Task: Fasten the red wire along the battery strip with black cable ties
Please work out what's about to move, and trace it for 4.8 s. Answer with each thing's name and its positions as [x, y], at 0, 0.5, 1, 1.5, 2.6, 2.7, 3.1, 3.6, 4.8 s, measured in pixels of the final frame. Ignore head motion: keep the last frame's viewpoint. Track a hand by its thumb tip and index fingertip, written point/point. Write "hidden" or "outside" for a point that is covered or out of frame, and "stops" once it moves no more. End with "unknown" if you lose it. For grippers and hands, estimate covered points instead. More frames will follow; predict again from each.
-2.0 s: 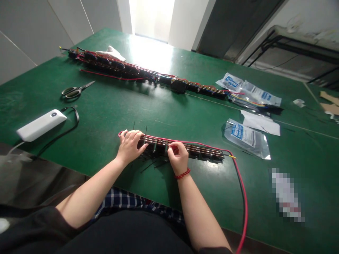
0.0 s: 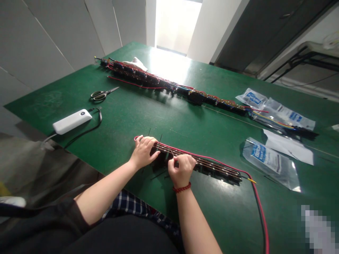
black cable tie: [173, 157] [169, 150] [169, 148] [169, 150] stops
left hand: [158, 151]/[158, 142] [158, 151]/[158, 142] [161, 152]/[164, 148] [167, 145]/[169, 143] [169, 143]/[171, 142] [169, 144]/[169, 145] [169, 145]/[170, 148] [169, 147]/[171, 149] [169, 148]/[171, 151]
right hand: [174, 159]/[173, 162] [171, 157]/[171, 161] [171, 155]/[170, 158] [171, 154]/[170, 157] [172, 153]/[171, 155] stops

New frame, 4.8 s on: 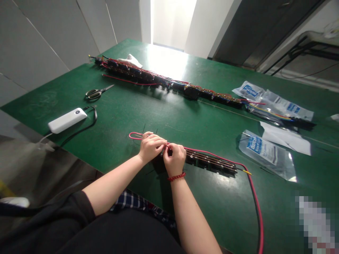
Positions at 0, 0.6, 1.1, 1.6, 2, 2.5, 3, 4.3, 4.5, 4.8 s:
left hand: [164, 143]/[167, 145] [165, 144]/[167, 146] [165, 145]/[166, 146] [165, 144]/[166, 145] [164, 144]/[166, 145] [165, 145]/[167, 144] [165, 141]/[165, 143] [166, 137]/[167, 138] stops
right hand: [167, 147]/[167, 148] [168, 147]/[167, 148] [169, 148]/[168, 150] [169, 149]/[169, 152] [169, 149]/[169, 153] [168, 149]/[168, 152] [169, 149]/[168, 146] [168, 147]/[167, 140] stops

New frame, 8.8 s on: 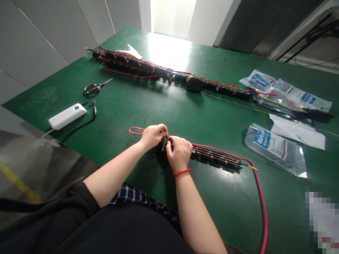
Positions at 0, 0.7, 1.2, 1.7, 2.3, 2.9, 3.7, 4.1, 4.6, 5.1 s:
left hand: [166, 132]/[166, 133] [167, 136]/[168, 134] [166, 134]/[167, 134] [166, 132]/[167, 132] [161, 137]/[165, 133] [150, 139]/[152, 130] stops
right hand: [169, 142]/[169, 137] [169, 142]/[169, 137] [169, 142]/[169, 137] [169, 142]/[169, 137] [169, 142]/[169, 137] [169, 142]/[169, 138] [175, 146]/[180, 140] stops

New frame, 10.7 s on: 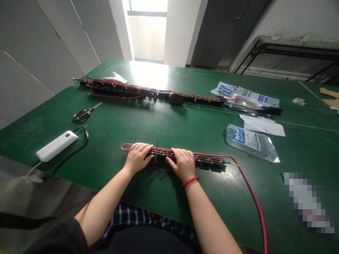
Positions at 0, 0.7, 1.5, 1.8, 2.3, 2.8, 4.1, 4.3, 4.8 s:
right hand: [168, 157]/[172, 149] [168, 157]/[170, 148] [167, 157]/[170, 148] [167, 157]/[170, 148] [167, 157]/[170, 148] [170, 159]/[171, 149] [165, 174]/[164, 177] [166, 174]/[165, 176] [167, 171]/[166, 173]

